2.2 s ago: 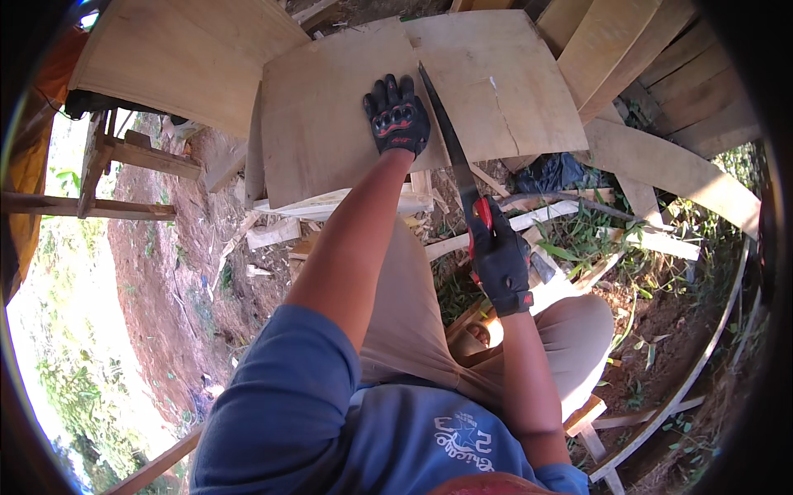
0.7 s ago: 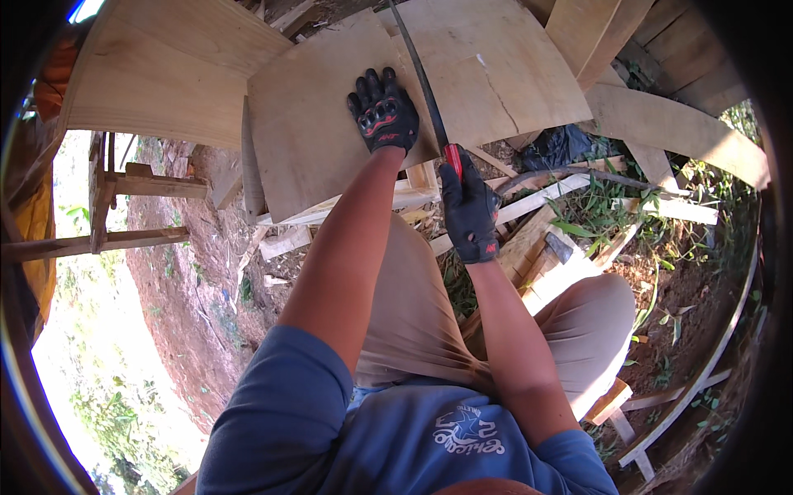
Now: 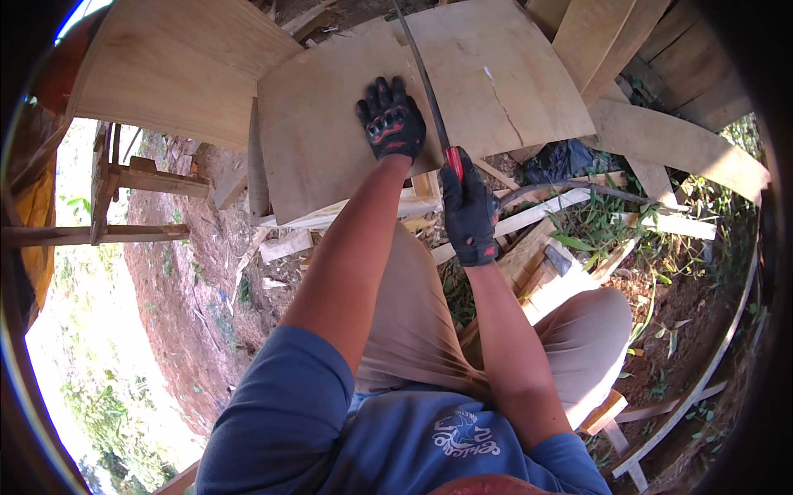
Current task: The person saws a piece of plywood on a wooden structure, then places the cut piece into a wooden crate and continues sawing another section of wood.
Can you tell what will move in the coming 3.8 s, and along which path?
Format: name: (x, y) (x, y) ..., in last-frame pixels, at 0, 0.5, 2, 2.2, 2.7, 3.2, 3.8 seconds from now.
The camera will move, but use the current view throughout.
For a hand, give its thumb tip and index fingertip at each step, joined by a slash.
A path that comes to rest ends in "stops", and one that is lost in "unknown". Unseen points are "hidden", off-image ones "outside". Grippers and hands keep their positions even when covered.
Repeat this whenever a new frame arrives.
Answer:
handsaw with red handle: (439, 121) (441, 115) (441, 112) (439, 122) (468, 214) (488, 176) (451, 137)
right hand: (448, 170)/(458, 153) (450, 163)/(458, 151) (456, 154)/(459, 147) (455, 164)/(457, 157) (486, 261)/(484, 259) (518, 252)/(520, 228) (481, 197)/(485, 169)

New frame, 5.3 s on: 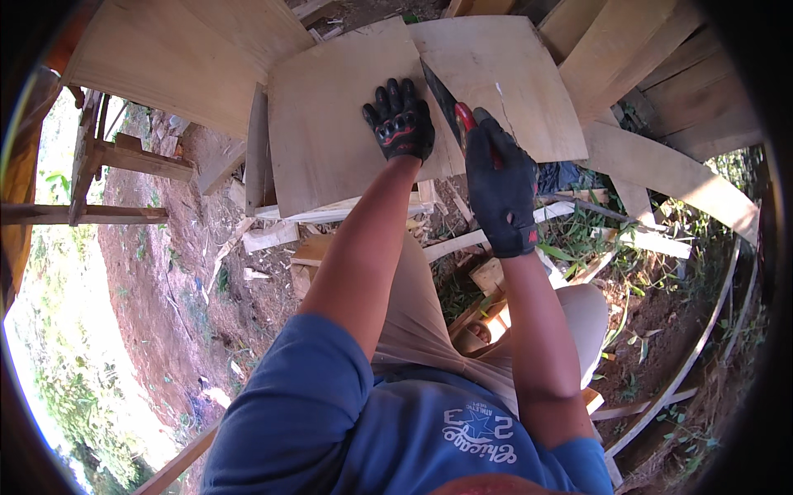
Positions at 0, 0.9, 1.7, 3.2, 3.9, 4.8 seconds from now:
handsaw with red handle: (451, 106) (442, 94) (475, 135) (529, 302) (587, 218) (614, 255)
square plywood panel: (349, 114) (338, 105) (348, 103) (356, 104) (358, 103) outside
left hand: (423, 104)/(407, 81) (435, 107)/(428, 79) (421, 108)/(415, 83) (422, 108)/(412, 84) (430, 151)/(420, 129) (109, 63)/(122, 49)
right hand: (481, 130)/(481, 114) (465, 90)/(466, 86) (504, 161)/(504, 146) (551, 377)/(561, 345) (605, 271)/(614, 246) (623, 293)/(628, 272)

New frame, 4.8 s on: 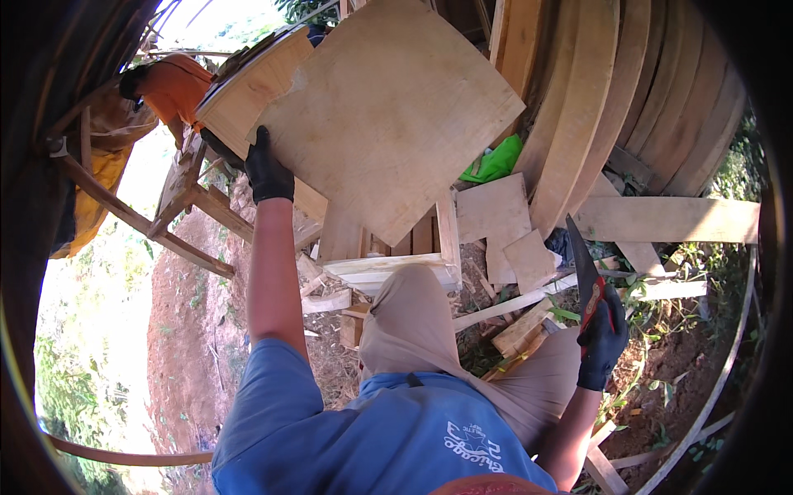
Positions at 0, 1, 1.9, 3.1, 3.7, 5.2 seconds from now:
handsaw with red handle: (586, 275) (538, 311) (547, 292) hidden hidden hidden
square plywood panel: (390, 114) (472, 198) (402, 192) (465, 193) (473, 183) (559, 275)
left hand: (262, 127)/(264, 123) (412, 241)/(416, 224) (371, 243)/(372, 229) (397, 261)/(408, 250) (423, 279)/(424, 253) (460, 297)/(483, 282)
right hand: (600, 303)/(605, 288) (535, 259)/(538, 271) (556, 288)/(557, 281) (513, 241)/(508, 230) (526, 224)/(551, 225) (595, 241)/(570, 227)

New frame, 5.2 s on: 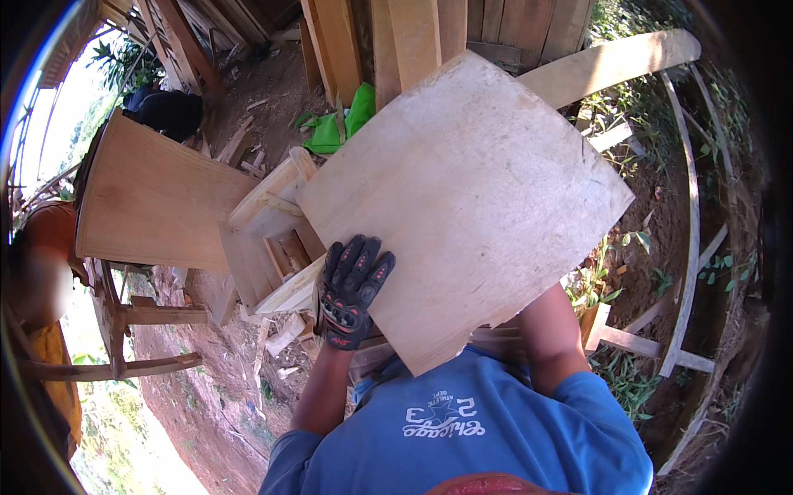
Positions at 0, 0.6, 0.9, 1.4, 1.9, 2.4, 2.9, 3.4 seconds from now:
square plywood panel: (465, 204) (456, 194) (373, 187) (321, 210) (307, 209) (281, 244) (290, 252) (293, 251)
left hand: (376, 282)/(389, 255) (381, 274)/(392, 242) (363, 263)/(358, 227) (335, 302)/(296, 289) (298, 282)/(301, 262) (281, 291)/(280, 285) (291, 302)/(292, 296) (297, 302)/(298, 296)
right hand: (486, 148)/(454, 148) (485, 177)/(470, 168) (440, 232)/(433, 215) (400, 248)/(394, 237) (390, 257)/(386, 247) (429, 233)/(422, 232) (432, 249)/(432, 253) (452, 258)/(457, 262)

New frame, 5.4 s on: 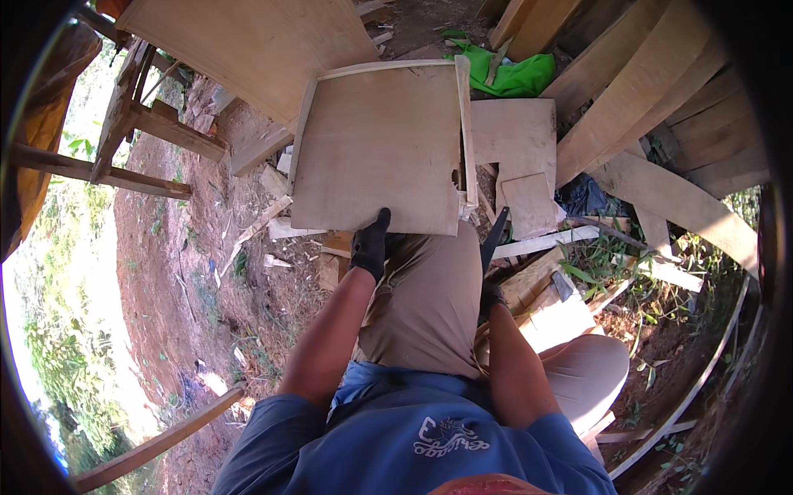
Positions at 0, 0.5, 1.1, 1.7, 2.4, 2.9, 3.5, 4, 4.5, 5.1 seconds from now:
handsaw with red handle: (488, 247) (545, 194) outside hidden hidden outside (234, 417) (219, 415) (395, 395) (583, 410)
square plywood panel: (378, 148) (378, 115) (391, 155) (385, 158) (387, 146) stops
left hand: (383, 211)/(385, 215) (405, 203)/(410, 208) (398, 228)/(397, 225) (390, 218)/(389, 214) (398, 198)/(392, 194) (404, 193)/(397, 194) (352, 200)/(353, 198) (340, 200)/(341, 196) (337, 200)/(343, 198) (412, 245)/(387, 224)
right hand: (474, 284)/(476, 286) (586, 237)/(583, 235) (588, 322)/(582, 315) (559, 337)/(559, 335) (555, 330)/(553, 326) (544, 323)/(544, 321) (500, 306)/(506, 293) (479, 351)/(498, 301) (475, 382)/(485, 359) (616, 382)/(627, 370)

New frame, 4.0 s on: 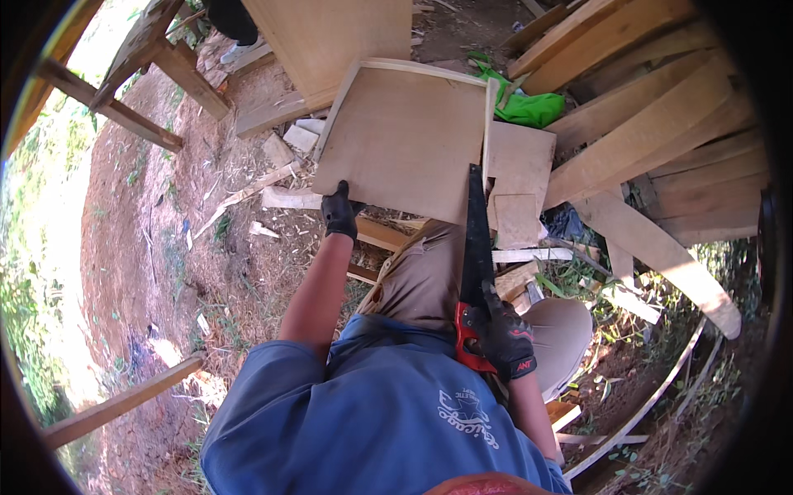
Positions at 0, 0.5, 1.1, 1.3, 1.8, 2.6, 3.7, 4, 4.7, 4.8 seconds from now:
handsaw with red handle: (476, 270) (477, 275) (586, 286) (629, 273) (552, 260) (572, 259) (636, 324) (637, 305) (595, 228) (589, 227)
square plywood panel: (403, 140) (404, 139) (406, 140) (407, 138) (403, 139) (543, 153) (595, 209) (555, 200) (470, 146) (464, 148)
left hand: (343, 180)/(342, 177) (341, 180)/(343, 180) (411, 231)/(388, 209) (430, 231)/(427, 184) (425, 204)/(440, 175) (506, 230)/(545, 223) (554, 175)/(580, 125) (530, 113)/(518, 52) (425, 199)/(453, 178) (430, 204)/(458, 185)
right hand: (469, 330)/(488, 287) (466, 357)/(476, 336) (591, 355)/(598, 348) (628, 328)/(630, 326) (581, 270)/(578, 278) (593, 265)/(587, 271) (634, 305)/(630, 294) (638, 285)/(635, 271) (610, 244)/(613, 236) (606, 243)/(610, 235)

